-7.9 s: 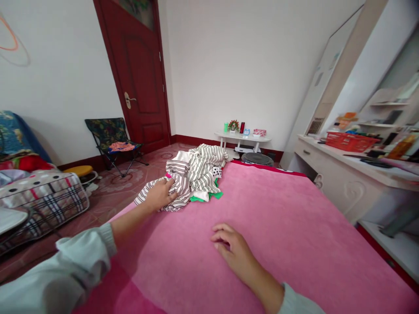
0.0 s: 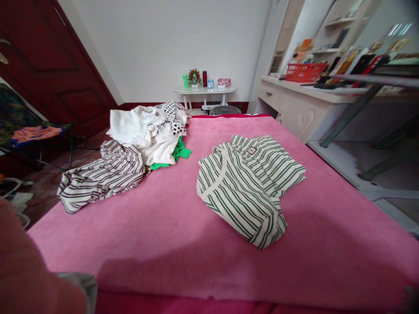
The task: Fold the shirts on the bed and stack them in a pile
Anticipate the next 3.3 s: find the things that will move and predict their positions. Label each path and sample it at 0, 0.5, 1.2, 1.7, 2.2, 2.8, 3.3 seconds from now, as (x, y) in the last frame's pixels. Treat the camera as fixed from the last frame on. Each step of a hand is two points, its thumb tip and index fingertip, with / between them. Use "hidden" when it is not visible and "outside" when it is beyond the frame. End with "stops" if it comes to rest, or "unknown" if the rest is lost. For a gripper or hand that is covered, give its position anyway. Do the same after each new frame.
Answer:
green-and-white striped shirt: (249, 183) (249, 183) (241, 180) (235, 191) (224, 186) (228, 141) (230, 161)

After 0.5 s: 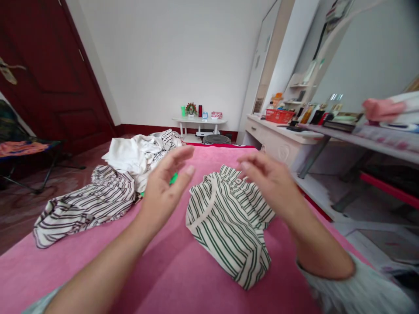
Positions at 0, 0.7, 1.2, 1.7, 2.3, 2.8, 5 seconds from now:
green-and-white striped shirt: (230, 220) (226, 214) (222, 224) (212, 219) (216, 179) (218, 192) (223, 199)

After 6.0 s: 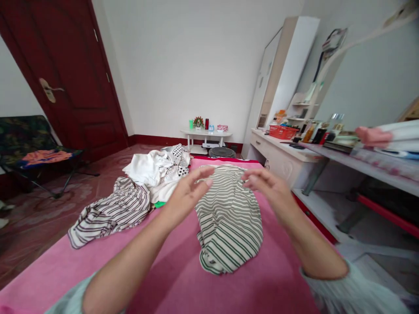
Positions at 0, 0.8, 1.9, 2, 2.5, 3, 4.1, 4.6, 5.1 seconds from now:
green-and-white striped shirt: (228, 216) (227, 208) (230, 191) (232, 201) (221, 220) (231, 224) (223, 228) stops
left hand: (212, 193)/(213, 180) (205, 201)/(208, 197) (168, 167)/(168, 170) (162, 167)/(165, 170) (192, 200)/(192, 195) (195, 208)/(199, 198) (203, 216)/(203, 198) (183, 192)/(185, 180) (195, 199)/(187, 187)
right hand: (239, 190)/(235, 186) (260, 183)/(261, 182) (323, 182)/(327, 181) (330, 182)/(328, 178) (262, 196)/(263, 192) (279, 199)/(276, 196) (229, 229)/(222, 219) (266, 203)/(266, 194) (252, 196)/(258, 192)

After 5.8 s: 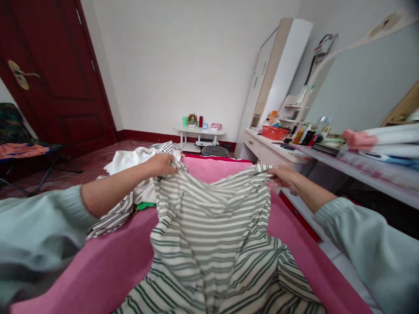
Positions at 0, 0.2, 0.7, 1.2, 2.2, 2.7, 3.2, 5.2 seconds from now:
green-and-white striped shirt: (213, 234) (212, 208) (213, 214) (214, 212) hidden hidden (219, 229) hidden
left hand: (176, 170)/(173, 166) (181, 160)/(175, 144) (135, 252)/(153, 233) (125, 241)/(145, 234) unknown
right hand: (263, 172)/(264, 170) (262, 165)/(274, 156) (288, 272)/(269, 246) (321, 259)/(315, 252) unknown

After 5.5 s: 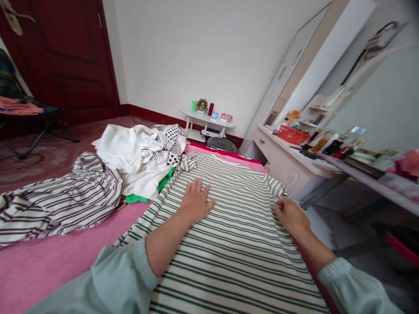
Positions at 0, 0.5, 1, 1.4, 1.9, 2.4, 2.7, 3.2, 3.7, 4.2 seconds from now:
green-and-white striped shirt: (221, 229) (221, 238) (217, 257) (217, 257) (217, 257) (217, 257) (217, 257) (213, 223) (217, 226) (218, 229)
left hand: (215, 199)/(209, 185) (234, 240)/(237, 218) (227, 226)/(226, 204) (224, 226)/(220, 202) outside/(157, 270) outside/(160, 271) (180, 200)/(191, 184) (189, 153)/(186, 153) (199, 156)/(191, 147) (189, 162)/(188, 161)
right hand: (274, 206)/(276, 204) (292, 220)/(291, 221) (252, 234)/(248, 218) outside/(294, 287) outside (209, 199)/(213, 187) (212, 197)/(213, 189) stops

